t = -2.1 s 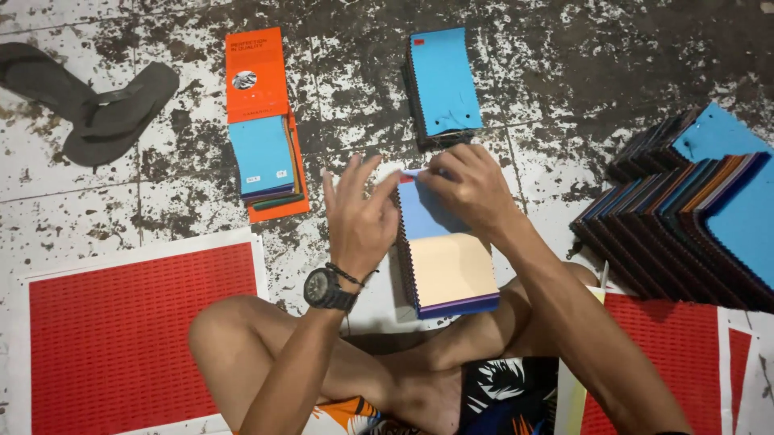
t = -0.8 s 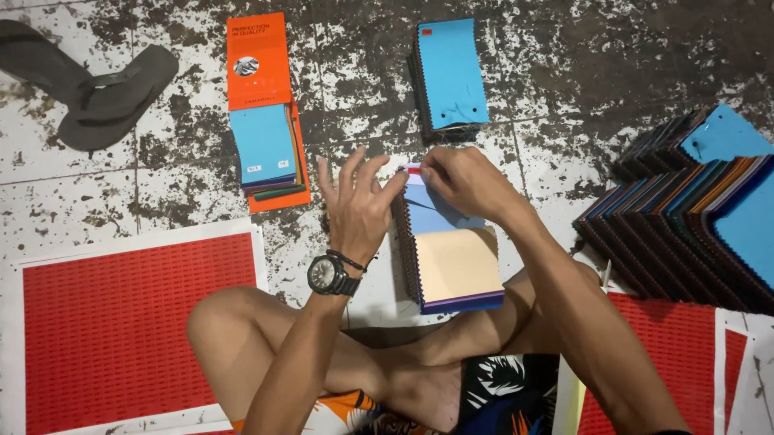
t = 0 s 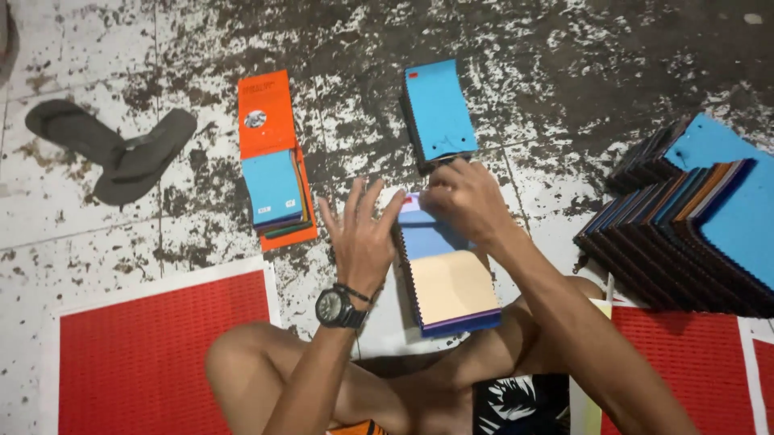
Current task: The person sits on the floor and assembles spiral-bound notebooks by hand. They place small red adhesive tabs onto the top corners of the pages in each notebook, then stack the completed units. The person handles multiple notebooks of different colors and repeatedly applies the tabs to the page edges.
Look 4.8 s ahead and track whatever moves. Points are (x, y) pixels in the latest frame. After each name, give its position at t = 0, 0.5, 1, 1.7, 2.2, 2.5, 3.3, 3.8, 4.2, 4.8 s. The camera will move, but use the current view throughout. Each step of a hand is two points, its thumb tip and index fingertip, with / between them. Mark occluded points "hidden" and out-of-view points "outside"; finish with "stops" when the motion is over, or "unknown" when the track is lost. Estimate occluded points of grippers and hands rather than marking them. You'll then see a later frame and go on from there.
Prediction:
left hand: (380, 213)/(400, 197) (367, 208)/(366, 176) (379, 210)/(375, 177) (372, 218)/(391, 204) (373, 220)/(399, 211) (374, 218)/(400, 210) (363, 217)/(354, 181) (378, 208)/(376, 174) (368, 221)/(388, 213) (386, 217)/(403, 210)
right hand: (424, 197)/(433, 201) (422, 219)/(415, 213) (418, 211)/(416, 209) (422, 202)/(421, 207) (419, 204)/(419, 211) (418, 207)/(417, 211) (437, 228)/(431, 225) (421, 217)/(419, 220) (415, 206)/(415, 212) (419, 215)/(418, 215)

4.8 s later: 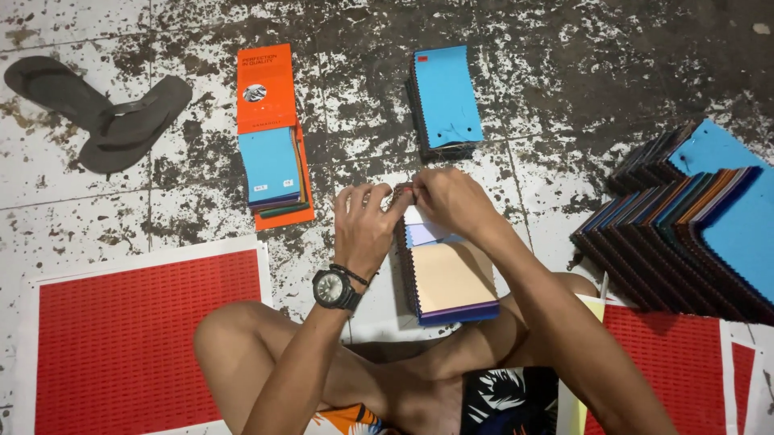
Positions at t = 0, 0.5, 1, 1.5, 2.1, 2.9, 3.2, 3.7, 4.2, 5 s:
left hand: (388, 202)/(406, 197) (375, 205)/(399, 189) (358, 201)/(360, 171) (403, 191)/(396, 161) (391, 184)/(392, 174) (409, 193)/(401, 183) (409, 191)/(401, 183) (390, 190)/(393, 182) (395, 204)/(410, 196) (397, 215)/(406, 195)
right hand: (422, 202)/(420, 203) (432, 187)/(434, 187) (440, 213)/(438, 212) (423, 202)/(413, 193) (430, 197)/(426, 197) (417, 196)/(420, 201) (433, 193)/(427, 177) (434, 189)/(434, 191) (450, 223)/(427, 196) (440, 202)/(424, 176)

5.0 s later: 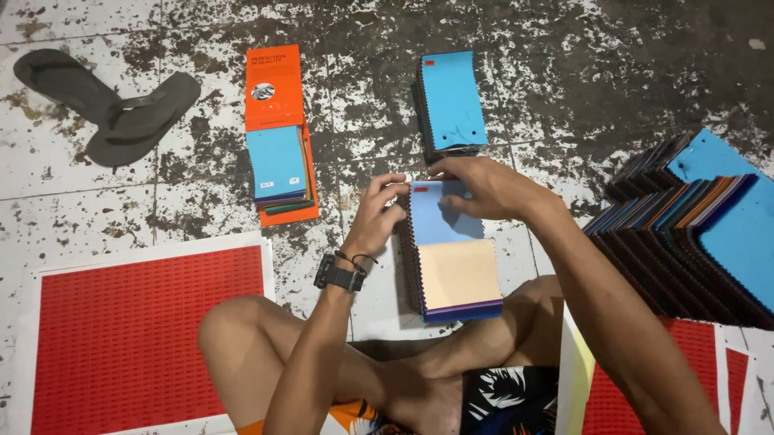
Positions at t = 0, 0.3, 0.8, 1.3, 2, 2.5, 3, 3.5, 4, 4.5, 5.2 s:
left hand: (403, 214)/(412, 194) (406, 208)/(420, 196) (419, 217)/(419, 196) (429, 256)/(408, 234) (569, 365)/(579, 360) (579, 412)/(609, 361) (558, 405)/(593, 352) (552, 404)/(587, 355) (576, 387)/(587, 363) (583, 399)/(585, 395) (563, 395)/(576, 360)
right hand: (447, 202)/(431, 176) (469, 221)/(459, 216) (448, 321)/(453, 298) (479, 267)/(490, 229) (635, 413)/(630, 398) (592, 397)/(592, 378) (568, 370)/(589, 370) (568, 371)/(581, 374) (589, 383)/(596, 371) (575, 400)/(581, 350) (571, 376)/(583, 379)

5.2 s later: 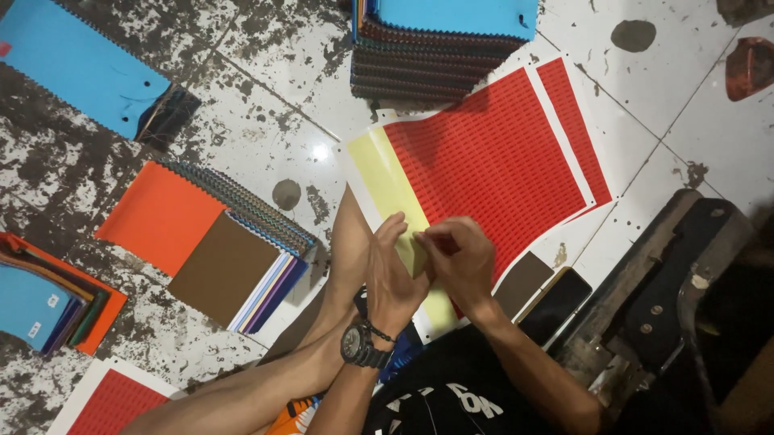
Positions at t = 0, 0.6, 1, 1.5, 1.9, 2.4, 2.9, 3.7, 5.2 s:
left hand: (425, 255)/(405, 225) (425, 255)/(396, 212) (422, 252)/(394, 213) (426, 251)/(397, 215) (430, 257)/(400, 215) (437, 260)/(402, 202) (426, 259)/(413, 211) (419, 270)/(413, 214) (428, 263)/(410, 205)
right hand: (415, 238)/(425, 232) (440, 257)/(426, 212) (452, 241)/(445, 223) (424, 244)/(432, 235) (434, 244)/(437, 239) (445, 255)/(426, 224) (426, 253)/(438, 237) (426, 255)/(430, 247) (429, 251)/(439, 241)

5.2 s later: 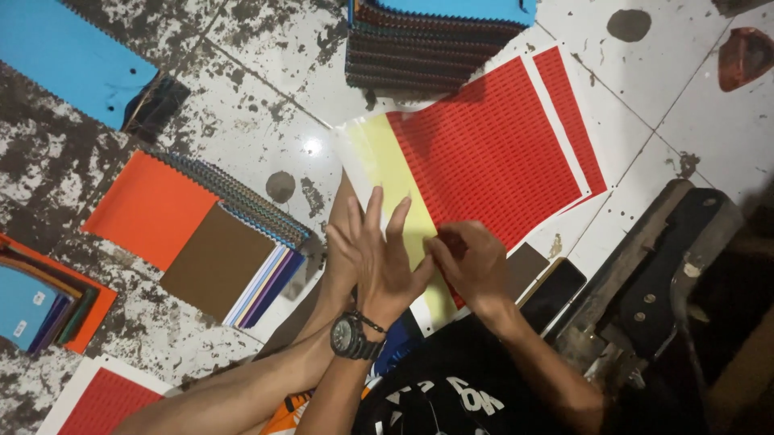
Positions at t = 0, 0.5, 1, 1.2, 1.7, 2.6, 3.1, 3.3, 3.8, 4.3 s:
multicolored fabric swatch stack: (197, 238) (197, 238) (197, 238) (197, 238) (197, 238) (197, 238) (197, 238) (197, 238) (219, 237) (224, 233)
small red adhesive tab: hidden hidden hidden hidden (317, 264) (156, 255) (72, 251) (87, 250) (96, 229) (93, 225)
small red adhesive tab: hidden hidden hidden hidden (288, 227) (73, 312) outside (4, 255) hidden hidden
left hand: (426, 255)/(408, 196) (422, 254)/(400, 201) (424, 254)/(405, 204) (427, 256)/(407, 209) (301, 291)/(259, 237) (114, 350)/(88, 301) (30, 284)/(74, 252) (53, 277)/(87, 249) (112, 260)/(117, 244) (114, 259)/(107, 237)
right hand: (427, 242)/(437, 232) (428, 247)/(430, 241) (435, 243)/(437, 230) (435, 248)/(436, 222) (346, 296)/(337, 295) (174, 311)/(133, 318) (99, 250)/(99, 245) (110, 241)/(110, 239) (111, 230)/(114, 225) (113, 222)/(123, 218)

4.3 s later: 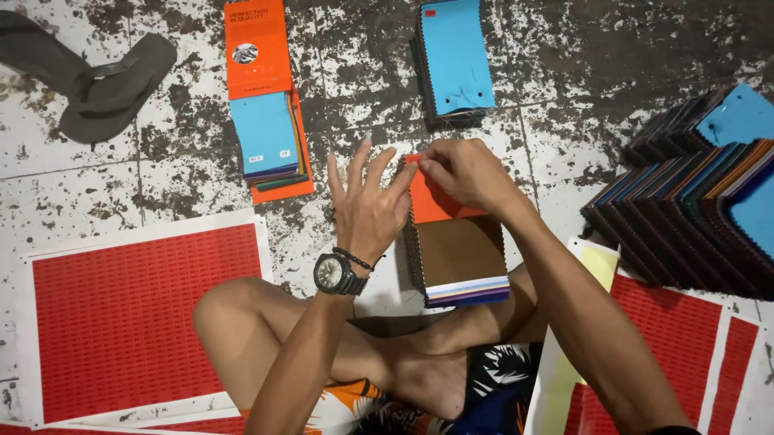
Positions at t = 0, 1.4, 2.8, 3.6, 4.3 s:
small red adhesive tab: hidden (386, 150) hidden (408, 170) (419, 164)
left hand: (402, 186)/(411, 171) (380, 171)/(378, 138) (389, 178)/(413, 169) (380, 175)/(373, 129) (379, 181)/(398, 168)
right hand: (424, 167)/(424, 169) (424, 179)/(422, 177) (436, 162)/(436, 143) (427, 181)/(422, 176) (428, 166)/(429, 171)

